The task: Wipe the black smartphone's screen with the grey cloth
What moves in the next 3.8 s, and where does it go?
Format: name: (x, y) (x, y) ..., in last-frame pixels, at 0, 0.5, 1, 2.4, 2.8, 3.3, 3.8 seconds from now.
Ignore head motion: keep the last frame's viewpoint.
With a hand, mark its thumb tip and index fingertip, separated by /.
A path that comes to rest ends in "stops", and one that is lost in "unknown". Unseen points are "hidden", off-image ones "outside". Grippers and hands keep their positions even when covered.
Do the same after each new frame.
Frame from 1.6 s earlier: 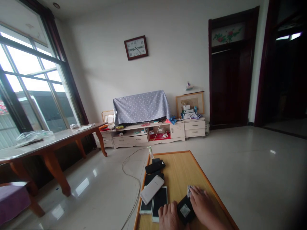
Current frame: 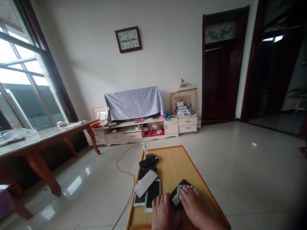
small grey cloth: (180, 190) (176, 189) (174, 185) (186, 192) (185, 189) (187, 182) (185, 182)
right hand: (179, 198)/(178, 190) (177, 197)/(174, 189) (176, 189)/(173, 184) (194, 188)/(192, 192) (188, 192)/(186, 181) (193, 184)/(191, 186) (190, 186)/(188, 188)

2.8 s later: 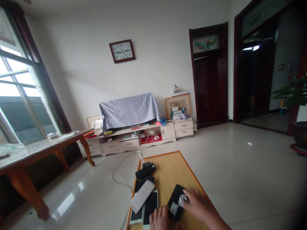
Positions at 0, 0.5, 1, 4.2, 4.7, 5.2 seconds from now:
black smartphone: (176, 202) (178, 203) (177, 204) hidden (179, 213) (180, 214)
small grey cloth: (183, 200) (185, 191) (182, 192) (191, 197) (186, 200) (187, 206)
right hand: (186, 203)/(184, 191) (191, 193)/(188, 196) (188, 195)/(186, 199) (192, 187)/(192, 193) (185, 204)/(183, 202) (192, 204)/(189, 207)

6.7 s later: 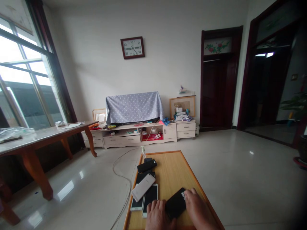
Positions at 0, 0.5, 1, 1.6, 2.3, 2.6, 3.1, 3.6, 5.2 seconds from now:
black smartphone: (176, 204) (174, 204) (175, 204) (174, 204) (180, 199) (174, 204) (174, 204) (175, 205) (176, 203)
small grey cloth: (184, 195) (182, 195) (179, 200) (182, 191) (166, 200) (179, 189) (180, 188) (180, 187) (184, 194)
left hand: (174, 222)/(167, 206) (173, 221)/(167, 206) (173, 220)/(167, 202) (173, 220)/(165, 198) (170, 215)/(165, 198) (174, 221)/(165, 198) (172, 219)/(165, 199) (170, 221)/(165, 199) (175, 221)/(167, 204)
right hand: (187, 194)/(185, 198) (180, 202)/(182, 193) (178, 207)/(176, 201) (179, 198)/(178, 194) (168, 207)/(163, 200) (179, 197)/(177, 190) (179, 199)/(178, 190) (179, 196)/(179, 188) (183, 203)/(182, 199)

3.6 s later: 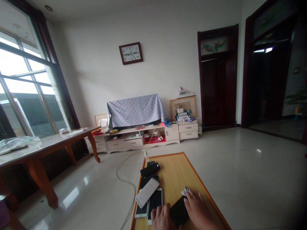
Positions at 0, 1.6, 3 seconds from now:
small grey cloth: (185, 192) (189, 199) (179, 201)
right hand: (184, 201)/(183, 193) (188, 209)/(188, 204) (181, 211)/(179, 204)

